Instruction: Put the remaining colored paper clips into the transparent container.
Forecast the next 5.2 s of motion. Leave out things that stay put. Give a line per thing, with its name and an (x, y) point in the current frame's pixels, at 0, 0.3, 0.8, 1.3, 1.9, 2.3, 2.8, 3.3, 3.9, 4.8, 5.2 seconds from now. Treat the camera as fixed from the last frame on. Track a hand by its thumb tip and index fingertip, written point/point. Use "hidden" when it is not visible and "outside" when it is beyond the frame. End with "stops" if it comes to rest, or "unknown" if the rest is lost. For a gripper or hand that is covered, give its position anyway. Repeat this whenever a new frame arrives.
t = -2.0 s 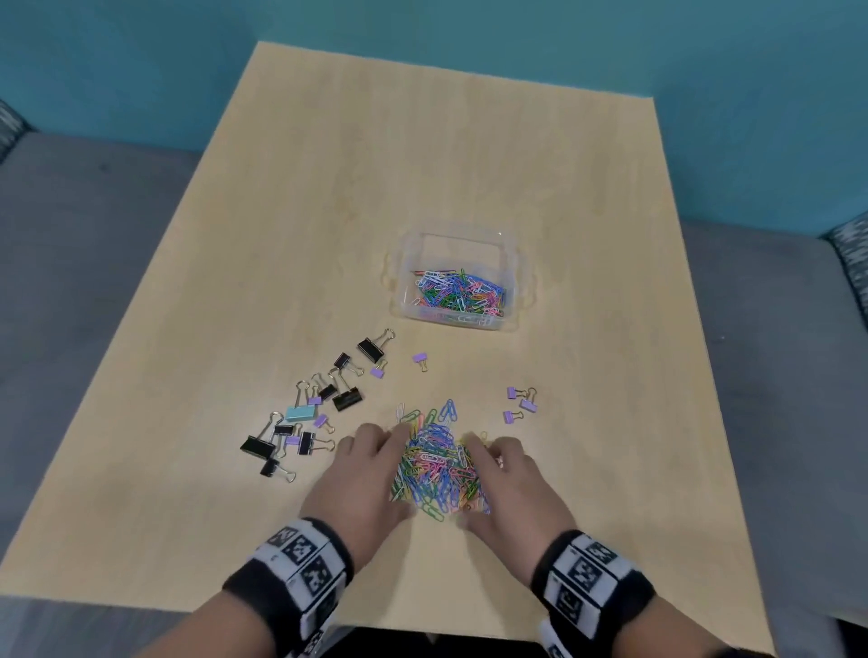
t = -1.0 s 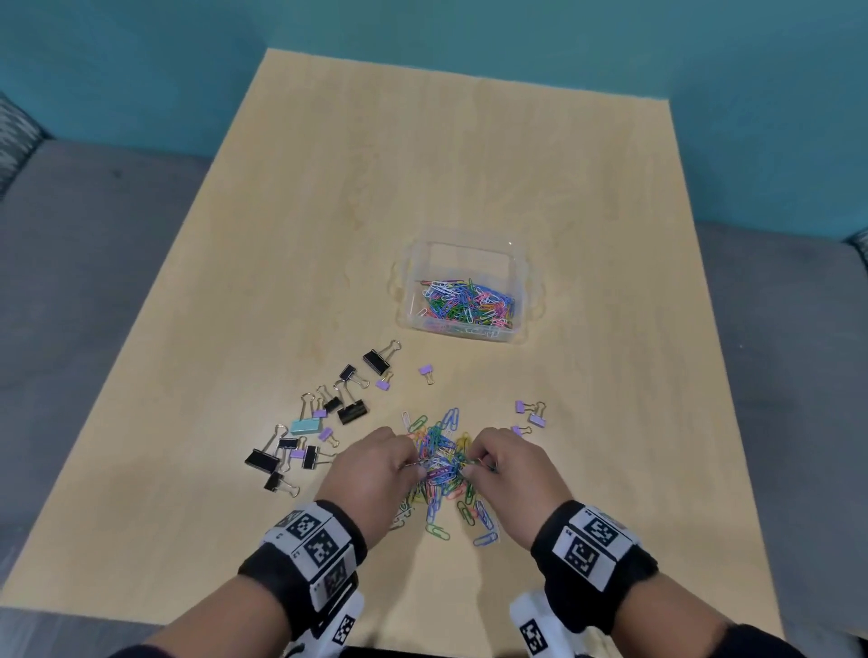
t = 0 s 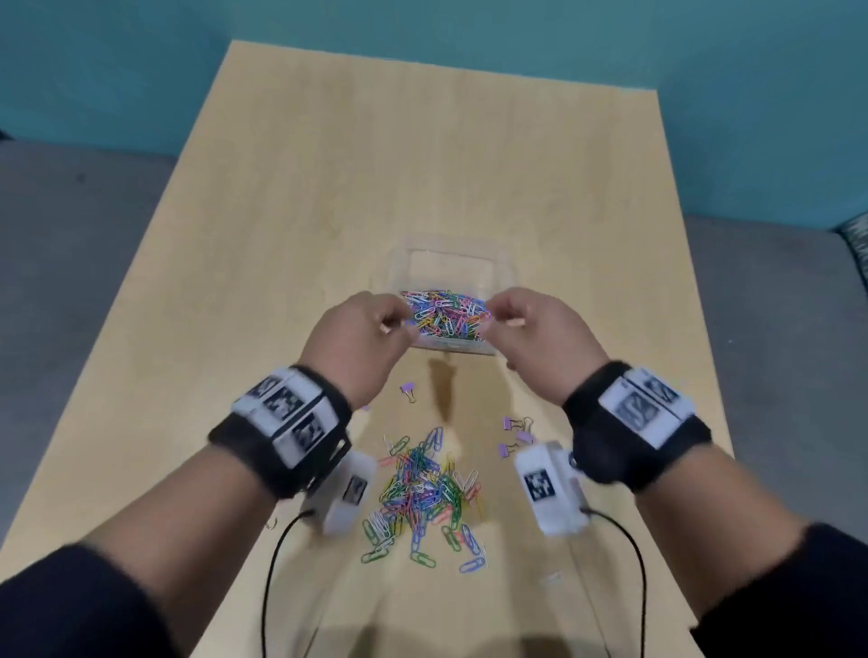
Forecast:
pile of colored paper clips: (423, 499) (423, 499) (423, 499) (423, 474) (425, 493) (423, 499) (423, 499) (436, 496) (422, 497) stops
left hand: (412, 328)/(413, 322) (387, 605)/(389, 611) (388, 560)/(379, 471) (413, 484)/(412, 464) (405, 480)/(400, 477) (404, 473)/(401, 476) (436, 295)/(434, 299) (415, 470)/(423, 436) (411, 549)/(398, 453) (403, 475)/(398, 479) (399, 452)/(401, 458)
right hand: (482, 324)/(483, 314) (470, 605)/(460, 603) (471, 571)/(477, 493) (451, 501)/(439, 471) (450, 484)/(453, 490) (457, 478)/(463, 480) (481, 311)/(485, 311) (483, 485)/(459, 447) (438, 553)/(452, 458) (452, 482)/(452, 484) (463, 456)/(467, 458)

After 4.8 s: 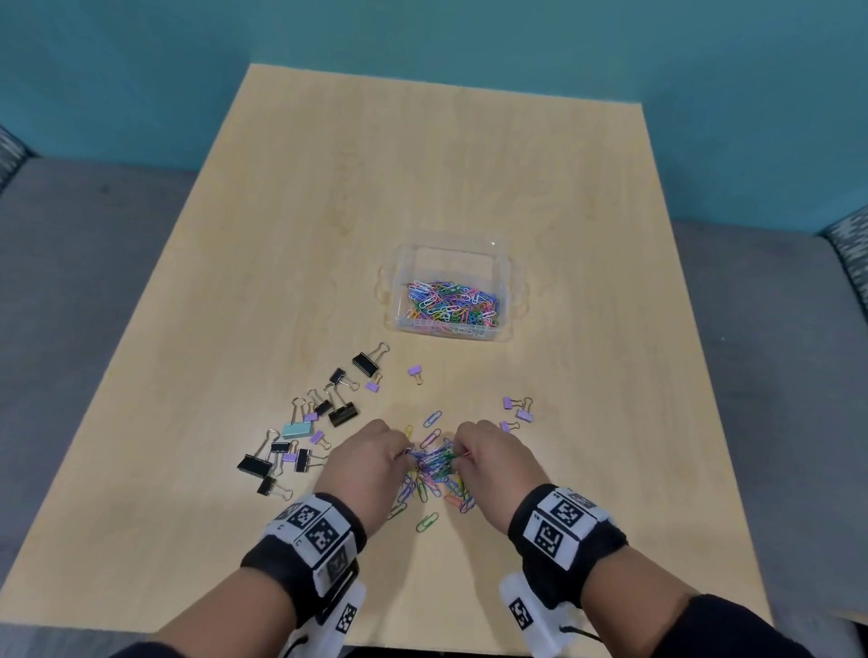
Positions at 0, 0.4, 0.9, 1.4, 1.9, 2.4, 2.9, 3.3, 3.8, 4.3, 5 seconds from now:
left hand: (411, 448)/(407, 453) (408, 422)/(410, 426) (433, 299)/(430, 281) (415, 462)/(437, 450) (420, 501)/(413, 422) (415, 467)/(415, 460) (405, 452)/(413, 448) (419, 342)/(425, 336) (401, 345)/(409, 339) (412, 487)/(416, 484) (415, 458)/(422, 446)
right hand: (458, 454)/(458, 456) (468, 427)/(472, 427) (486, 296)/(488, 282) (484, 505)/(460, 474) (442, 501)/(445, 436) (477, 475)/(453, 459) (453, 454)/(460, 459) (470, 346)/(477, 349) (489, 344)/(482, 339) (453, 504)/(435, 506) (452, 462)/(436, 449)

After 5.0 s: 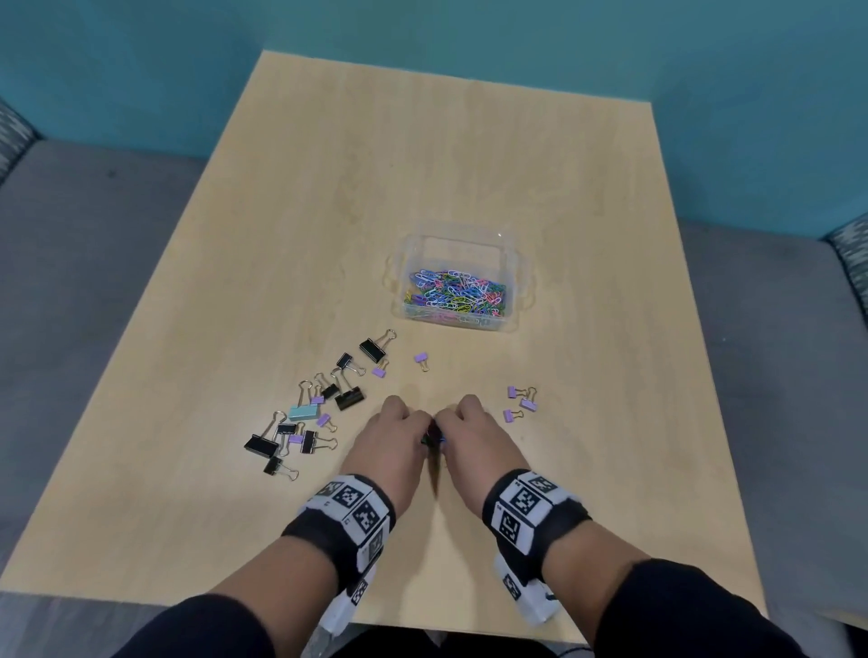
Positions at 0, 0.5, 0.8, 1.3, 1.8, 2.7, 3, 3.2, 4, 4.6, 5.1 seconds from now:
left hand: (419, 443)/(427, 431) (417, 436)/(413, 440) (409, 433)/(413, 435) (436, 269)/(437, 267) (421, 453)/(430, 412) (414, 438)/(422, 436) (419, 426)/(417, 433) (418, 423)/(410, 430) (434, 297)/(431, 288) (404, 444)/(402, 426) (408, 433)/(420, 424)
right hand: (456, 448)/(441, 435) (453, 435)/(453, 438) (461, 438)/(464, 436) (483, 275)/(488, 268) (483, 469)/(452, 416) (475, 463)/(441, 439) (467, 443)/(455, 439) (467, 434)/(462, 435) (499, 300)/(487, 293) (469, 452)/(452, 447) (465, 443)/(445, 418)

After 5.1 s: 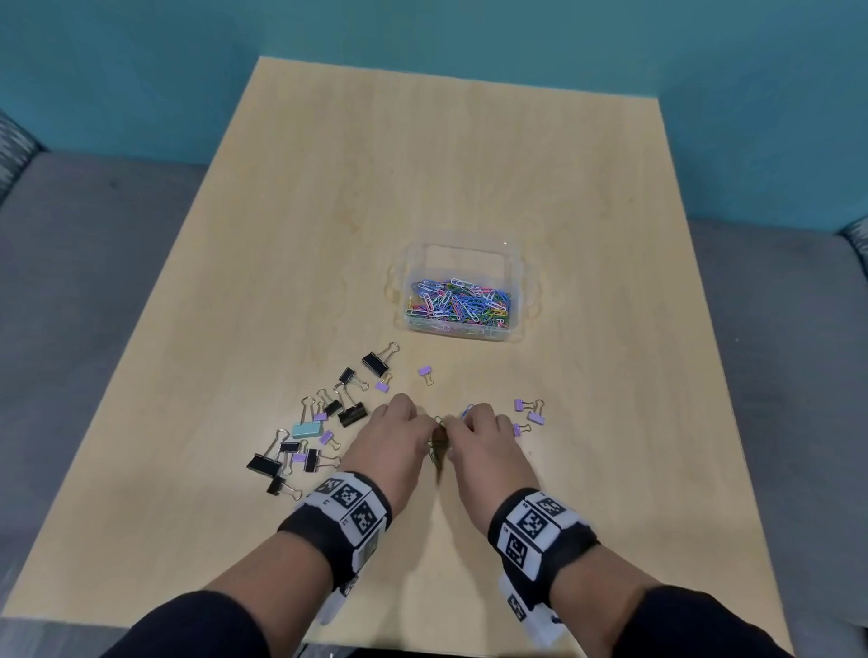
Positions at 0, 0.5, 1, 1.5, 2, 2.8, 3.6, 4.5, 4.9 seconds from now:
pile of colored paper clips: (438, 437) (440, 436) (443, 440) (441, 453) (458, 454) (441, 454) (449, 451) (448, 440) (448, 440)
left hand: (413, 450)/(425, 440) (422, 432)/(418, 434) (426, 431)/(421, 434) (454, 288)/(447, 284) (416, 472)/(445, 440) (428, 455)/(434, 441) (422, 448)/(436, 441) (423, 332)/(420, 319) (409, 328)/(412, 316)
right hand: (471, 459)/(450, 433) (468, 442)/(464, 437) (475, 438)/(470, 441) (480, 290)/(489, 291) (494, 466)/(466, 433) (465, 463)/(456, 456) (474, 455)/(454, 451) (502, 333)/(507, 326) (503, 328)/(494, 319)

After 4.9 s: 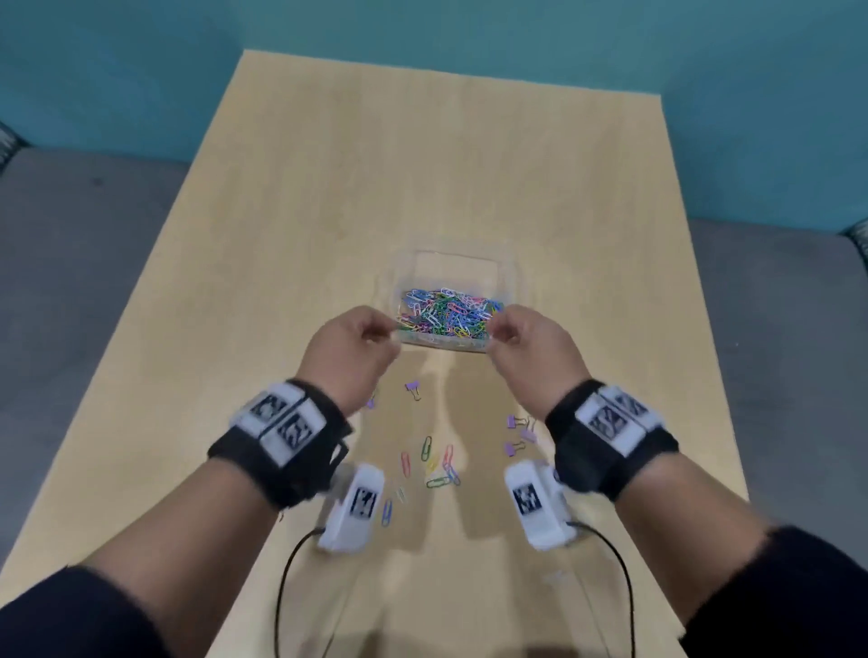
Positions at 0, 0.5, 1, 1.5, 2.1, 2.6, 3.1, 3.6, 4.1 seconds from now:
pile of colored paper clips: (430, 469) (430, 472) (419, 476) (424, 462) (424, 460) (425, 455) (424, 459) (459, 311) (451, 314)
left hand: (394, 344)/(397, 332) (404, 495)/(414, 449) (415, 474)/(402, 461) (396, 468)/(405, 461) (386, 491)/(407, 467) (389, 497)/(415, 467) (394, 468)/(399, 461) (441, 302)/(437, 291) (430, 467)/(419, 465)
right hand: (493, 344)/(484, 334) (447, 483)/(441, 454) (448, 475)/(456, 466) (447, 466)/(443, 463) (463, 481)/(445, 473) (466, 488)/(441, 476) (478, 484)/(461, 474) (475, 295)/(486, 285) (465, 481)/(467, 475)

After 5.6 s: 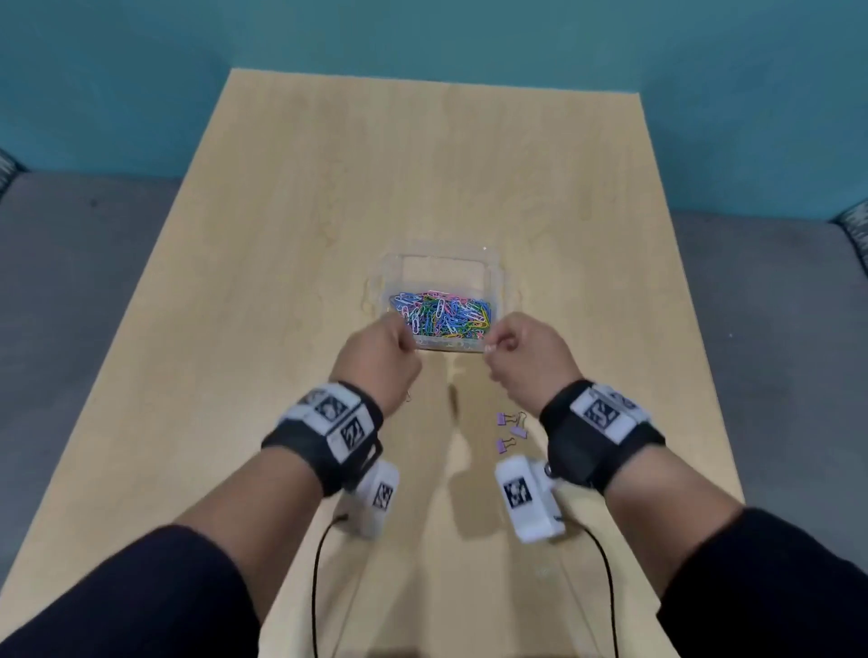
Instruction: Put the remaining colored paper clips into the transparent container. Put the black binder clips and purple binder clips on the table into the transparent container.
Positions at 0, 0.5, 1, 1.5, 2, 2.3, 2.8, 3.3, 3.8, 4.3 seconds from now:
large black binder clip: hidden hidden (237, 490) (233, 490) (235, 484) (238, 481) (208, 489) (171, 498) hidden hidden
left hand: (403, 358)/(410, 354) (302, 381)/(298, 373) (248, 501)/(242, 475) (251, 497)/(236, 479) (253, 492)/(235, 477) (250, 491)/(225, 494) (246, 459)/(230, 461) (182, 500)/(199, 460) (278, 490)/(245, 497) (250, 498)/(258, 505)
right hand: (495, 356)/(486, 352) (546, 412)/(525, 396) (527, 428)/(528, 431) (552, 577)/(545, 564) (493, 346)/(492, 349) (525, 378)/(525, 370) (534, 433)/(537, 418) (510, 418)/(518, 436) (494, 449)/(497, 436) (505, 470)/(481, 451)

